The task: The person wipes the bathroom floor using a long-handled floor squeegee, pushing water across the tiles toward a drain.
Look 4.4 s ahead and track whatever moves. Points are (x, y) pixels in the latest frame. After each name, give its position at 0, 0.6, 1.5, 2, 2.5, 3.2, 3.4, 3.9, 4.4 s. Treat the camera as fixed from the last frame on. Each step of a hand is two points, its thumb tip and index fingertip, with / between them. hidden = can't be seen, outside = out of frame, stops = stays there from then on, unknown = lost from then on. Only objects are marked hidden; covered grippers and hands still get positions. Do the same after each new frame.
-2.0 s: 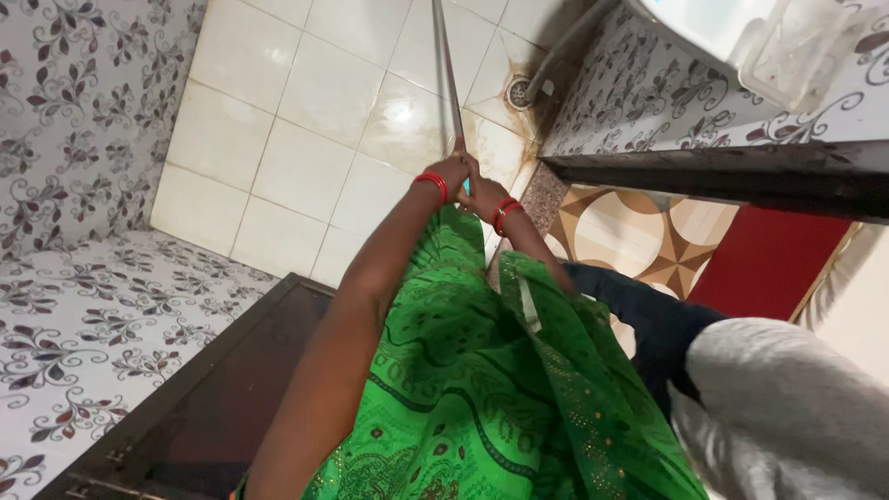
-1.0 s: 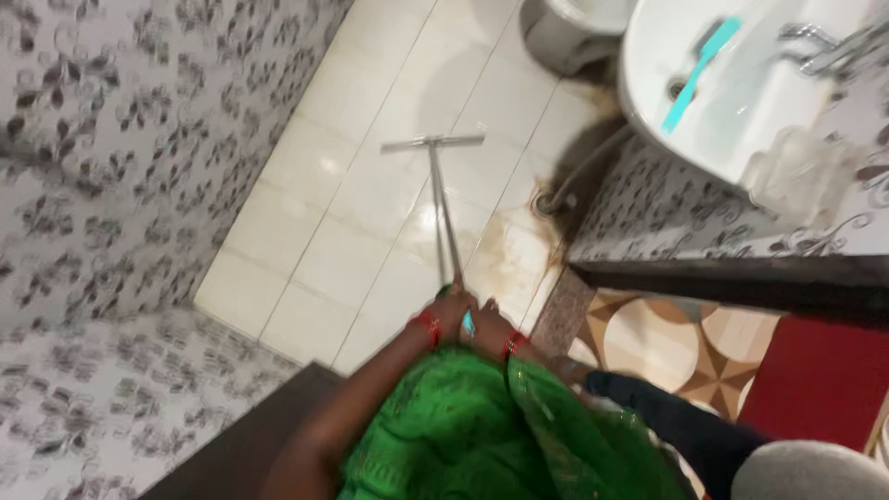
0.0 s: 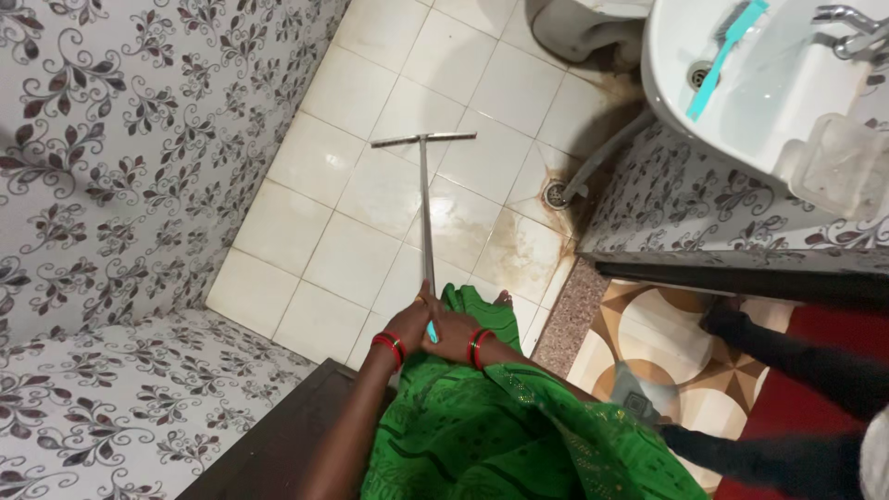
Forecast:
long-handled metal floor squeegee: (426, 225) (398, 241) (377, 233) (335, 234) (291, 184) (294, 193) (295, 170) (293, 174) (308, 180)
left hand: (420, 327)/(437, 309) (401, 333)/(405, 308) (375, 332)/(387, 313) (317, 342)/(339, 317) (267, 296)/(264, 272) (274, 306)/(270, 282) (282, 280)/(278, 257) (277, 284)/(274, 275) (286, 301)/(292, 287)
right hand: (423, 337)/(423, 289) (392, 347)/(397, 302) (372, 350)/(376, 302) (313, 348)/(316, 294) (268, 315)/(261, 264) (285, 312)/(270, 284) (291, 285)/(278, 259) (276, 287)/(261, 268) (281, 298)/(267, 273)

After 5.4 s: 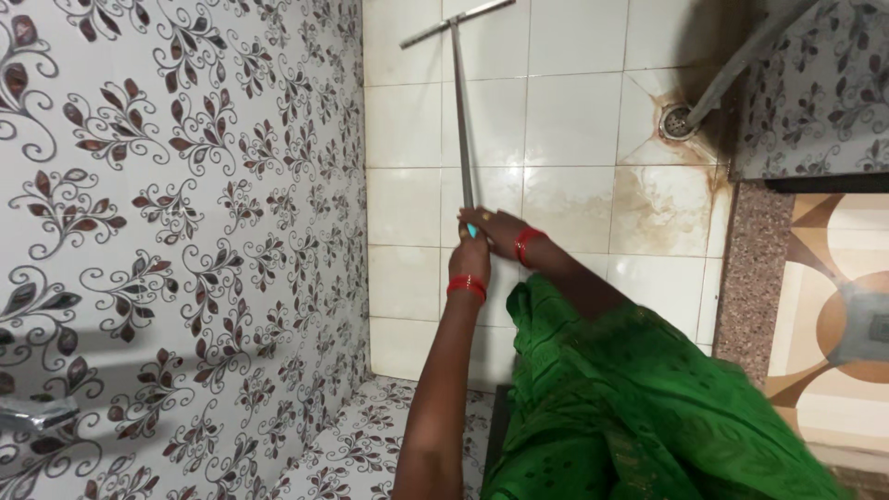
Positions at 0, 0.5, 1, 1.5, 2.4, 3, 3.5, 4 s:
long-handled metal floor squeegee: (463, 122) (482, 191) (480, 157) (480, 186) (509, 188) (545, 190) (565, 237) (572, 226)
left hand: (476, 245)/(476, 229) (508, 327)/(504, 314) (489, 281)/(483, 259) (495, 295)/(491, 286) (547, 275)/(543, 269) (581, 260)/(575, 261) (622, 323)/(619, 320) (624, 297)/(620, 292)
right hand: (483, 242)/(458, 214) (503, 320)/(483, 303) (474, 261)/(465, 241) (495, 297)/(469, 279) (554, 280)/(523, 256) (595, 285)/(570, 259) (651, 335)/(618, 315) (646, 318)/(622, 288)

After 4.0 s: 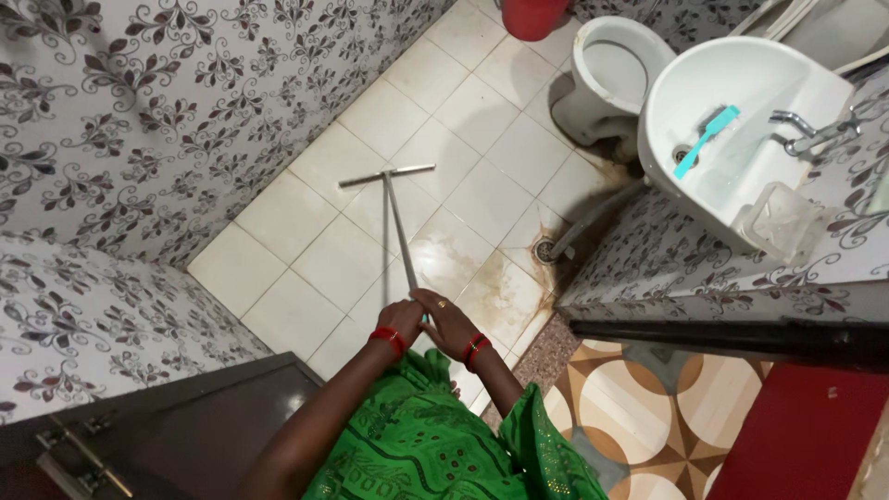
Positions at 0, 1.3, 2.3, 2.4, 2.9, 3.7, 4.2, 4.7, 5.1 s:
long-handled metal floor squeegee: (401, 239) (392, 216) (375, 239) (374, 236) (360, 240) (365, 252) (365, 236) (377, 260) (364, 246)
left hand: (421, 322)/(420, 318) (424, 304)/(425, 304) (429, 322)/(430, 319) (425, 323)/(428, 318) (412, 313)/(409, 310) (424, 318)/(421, 315) (432, 295)/(421, 281) (451, 323)/(446, 312) (432, 302)/(428, 289)
right hand: (420, 323)/(413, 292) (418, 311)/(413, 276) (414, 326)/(409, 292) (412, 324)/(404, 292) (405, 313)/(393, 283) (417, 322)/(397, 289) (427, 299)/(408, 268) (449, 332)/(429, 296) (436, 316)/(421, 283)

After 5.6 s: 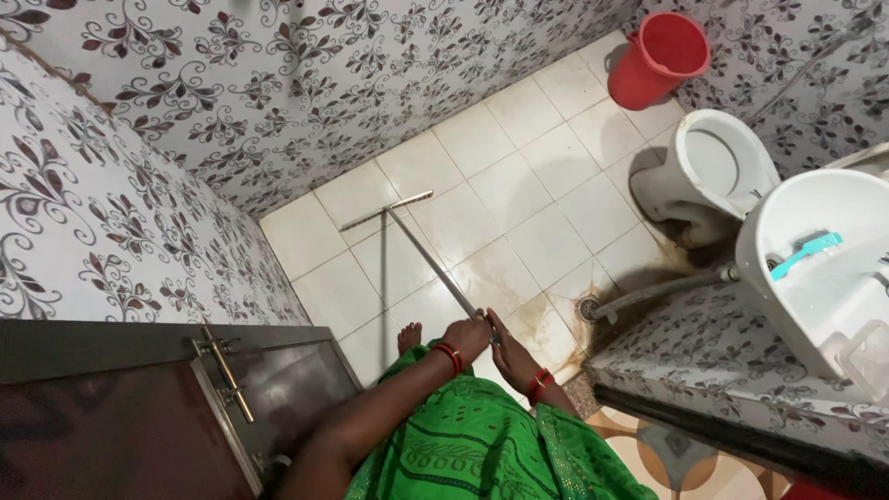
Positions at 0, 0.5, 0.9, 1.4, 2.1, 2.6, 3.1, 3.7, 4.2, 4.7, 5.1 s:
long-handled metal floor squeegee: (435, 265) (419, 246) (427, 264) (427, 267) (400, 244) (382, 244) (380, 264) (367, 244) (391, 252) (434, 287) (446, 287)
left hand: (477, 338)/(478, 326) (469, 312)/(464, 297) (477, 334)/(480, 319) (491, 325)/(491, 317) (454, 307)/(456, 292) (435, 315)/(430, 303) (446, 333)/(441, 317) (427, 297)/(431, 283) (454, 315)/(460, 305) (512, 359)/(500, 350) (507, 357)/(501, 346)
right hand: (496, 347)/(492, 310) (477, 318)/(477, 282) (487, 341)/(480, 307) (499, 330)/(493, 295) (459, 304)/(453, 273) (435, 315)/(428, 282) (446, 331)/(441, 292) (428, 293)/(422, 259) (456, 309)/(449, 279) (505, 354)/(501, 320) (509, 354)/(504, 319)

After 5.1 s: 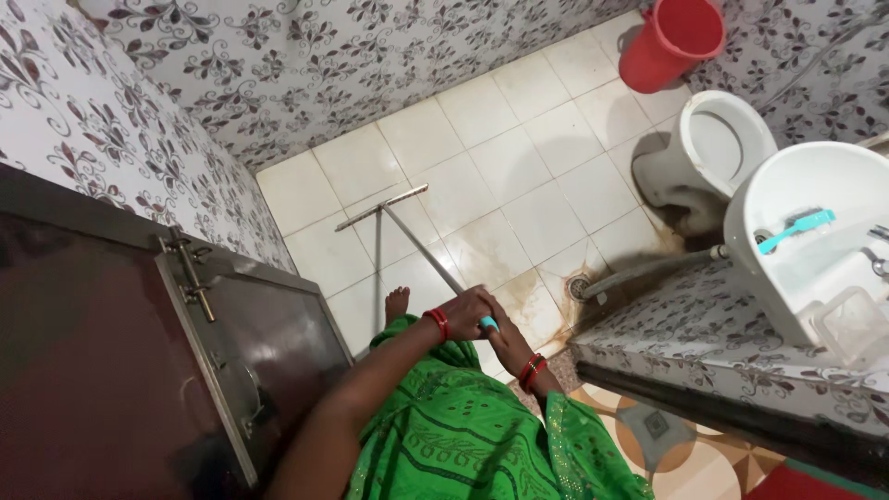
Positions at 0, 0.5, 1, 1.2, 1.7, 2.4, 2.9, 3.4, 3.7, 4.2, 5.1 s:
long-handled metal floor squeegee: (429, 258) (420, 260) (415, 229) (430, 231) (411, 182) (420, 219) (408, 276) (394, 256) (387, 279) (390, 268) (423, 287)
left hand: (487, 332)/(481, 322) (470, 338)/(486, 311) (480, 292)/(464, 283) (491, 284)/(481, 281) (469, 230)/(461, 230) (451, 246)/(456, 250) (414, 310)/(413, 309) (398, 297)/(409, 302) (382, 354)/(369, 336) (388, 347)/(368, 340) (425, 374)/(409, 347)
right hand: (488, 329)/(486, 294) (476, 339)/(483, 320) (468, 298)/(466, 284) (491, 300)/(485, 286) (469, 245)/(470, 223) (453, 293)/(452, 246) (414, 364)/(393, 328) (393, 347)/(376, 305) (388, 372)/(361, 331) (381, 349)/(370, 334) (419, 374)/(406, 352)

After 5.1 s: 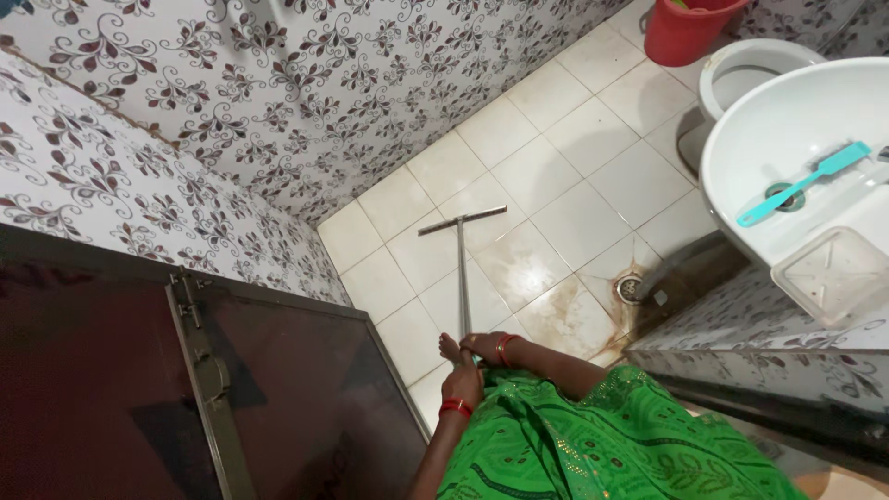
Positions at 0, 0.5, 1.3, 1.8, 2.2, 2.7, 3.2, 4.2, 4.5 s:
long-handled metal floor squeegee: (464, 285) (482, 307) (500, 351) (517, 376) (534, 417) (557, 465) (554, 456) outside outside
left hand: (481, 368)/(462, 344) (493, 396)/(477, 370) (509, 447)/(493, 414) (524, 471)/(513, 444) outside/(533, 480) outside outside outside outside
right hand: (476, 368)/(460, 349) (492, 395)/(473, 377) (505, 440)/(489, 412) (523, 466)/(506, 441) (545, 498)/(527, 474) outside outside outside outside

